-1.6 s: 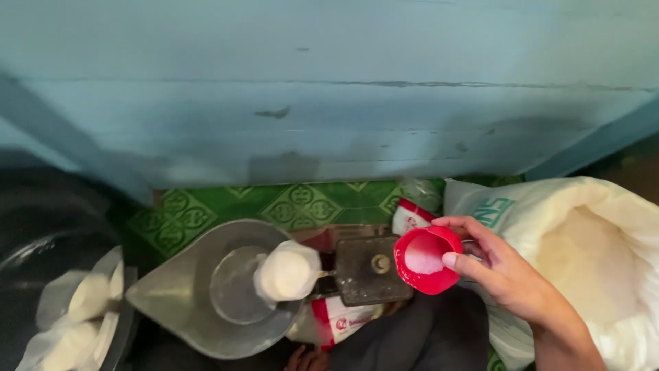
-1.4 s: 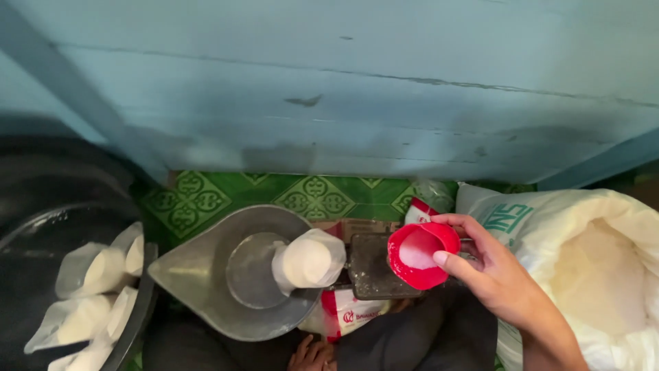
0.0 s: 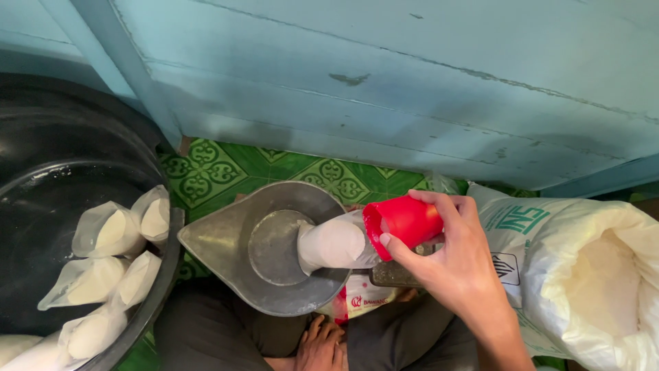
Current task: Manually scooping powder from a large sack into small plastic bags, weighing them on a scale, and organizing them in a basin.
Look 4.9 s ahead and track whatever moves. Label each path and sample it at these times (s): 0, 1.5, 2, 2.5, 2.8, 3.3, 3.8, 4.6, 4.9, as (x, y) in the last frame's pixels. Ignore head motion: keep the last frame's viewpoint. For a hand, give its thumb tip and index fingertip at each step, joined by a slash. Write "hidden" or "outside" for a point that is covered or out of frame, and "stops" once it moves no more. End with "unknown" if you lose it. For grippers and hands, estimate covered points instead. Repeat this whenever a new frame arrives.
red plastic cup: (403, 225) (397, 220) (398, 219) (404, 219) (405, 220) (400, 218) (402, 219) (442, 240) (463, 255)
right hand: (390, 243)/(415, 198) (379, 242)/(409, 193) (379, 240)/(410, 191) (393, 240)/(416, 192) (395, 241)/(418, 192) (383, 242)/(412, 192) (391, 240)/(415, 193) (471, 241)/(445, 213) (490, 261)/(471, 232)

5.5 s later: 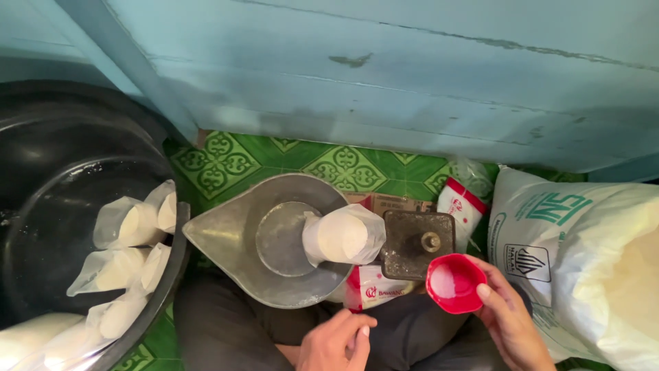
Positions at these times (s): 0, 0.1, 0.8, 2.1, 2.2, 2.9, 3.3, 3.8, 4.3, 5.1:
red plastic cup: (456, 283) (449, 289) (447, 296) (439, 295) (439, 294) (442, 296) (445, 296) stops
small clear plastic bag of white powder: (344, 236) (344, 236) (350, 232) (283, 241) (284, 241) (300, 238) (327, 230) (346, 231) (348, 231) (343, 234)
left hand: (361, 331)/(369, 326) (353, 299)/(362, 289) (337, 241)/(334, 202) (240, 247)/(244, 227) (241, 247)/(244, 225) (274, 246)/(276, 215) (305, 240)/(309, 207) (331, 233)/(335, 200) (340, 231)/(338, 203) (342, 355)/(339, 347)
right hand: (479, 289)/(463, 261) (472, 294)/(456, 267) (470, 302)/(456, 276) (461, 302)/(449, 272) (460, 302)/(448, 271) (464, 303)/(453, 274) (467, 303)/(456, 274) stops

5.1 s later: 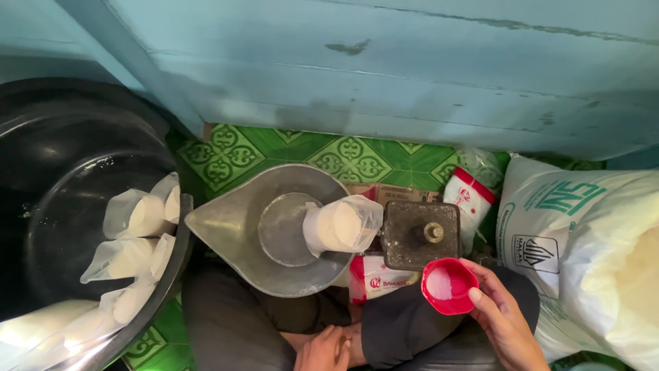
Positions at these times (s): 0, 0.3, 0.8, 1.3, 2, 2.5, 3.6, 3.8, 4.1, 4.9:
red plastic cup: (450, 286) (450, 286) (448, 285) (445, 286) (416, 224) (385, 201) (403, 202) (415, 205) (440, 216) (452, 235)
left hand: (345, 347)/(343, 339) (346, 332)/(344, 328) (345, 330)/(344, 326) (346, 329)/(345, 326) (348, 326)/(346, 323) stops
right hand: (472, 293)/(460, 265) (471, 293)/(459, 265) (470, 291)/(457, 265) (467, 292)/(454, 264) (419, 251)/(438, 193) (374, 237)/(399, 172) (406, 223)/(428, 165) (434, 216)/(440, 169) (468, 227)/(464, 188) (479, 246)/(475, 209)

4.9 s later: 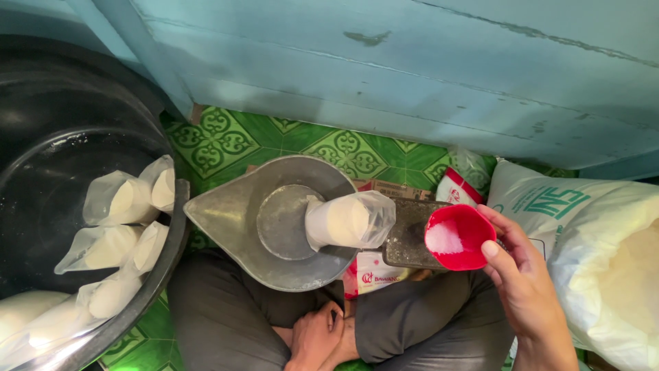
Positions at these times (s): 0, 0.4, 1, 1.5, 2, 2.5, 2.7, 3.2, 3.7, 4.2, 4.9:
red plastic cup: (460, 237) (460, 237) (458, 239) (456, 240) (453, 240) (451, 239) (451, 240) (446, 233) (426, 209) (420, 205) (435, 206)
right hand: (489, 249)/(482, 212) (489, 250)/(481, 213) (486, 250)/(479, 215) (484, 250)/(478, 216) (480, 251)/(474, 215) (478, 250)/(472, 214) (476, 251)/(471, 215) (465, 246)/(468, 204) (432, 230)/(449, 179) (415, 228)/(440, 173) (455, 218)/(458, 174)

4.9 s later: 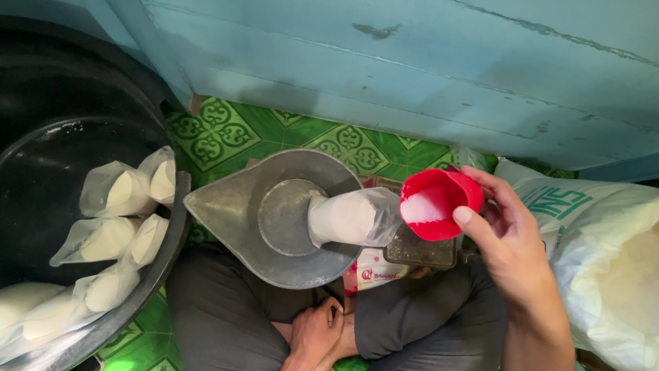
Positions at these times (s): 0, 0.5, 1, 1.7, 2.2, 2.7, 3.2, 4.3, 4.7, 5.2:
red plastic cup: (440, 204) (445, 210) (443, 212) (440, 210) (427, 204) (427, 203) (437, 211) (434, 211) (434, 210) (424, 198)
right hand: (460, 216)/(464, 171) (467, 221)/(468, 180) (464, 222)/(466, 181) (457, 222)/(462, 178) (423, 225)/(449, 175) (430, 219)/(452, 173) (450, 225)/(460, 181) (446, 227)/(457, 182) (444, 226)/(457, 179) (412, 224)/(444, 169)

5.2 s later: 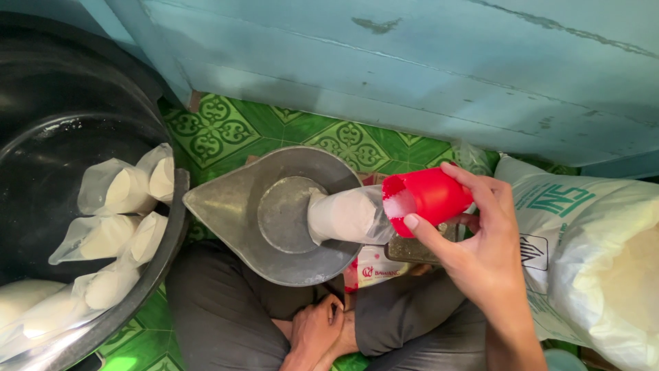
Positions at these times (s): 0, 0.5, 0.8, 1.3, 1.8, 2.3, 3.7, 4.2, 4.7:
right hand: (413, 225)/(446, 169) (403, 227)/(442, 169) (420, 221)/(447, 170) (435, 222)/(455, 175) (438, 223)/(456, 176) (430, 223)/(454, 174) (427, 222)/(447, 174) (410, 223)/(444, 167) (405, 225)/(443, 167)

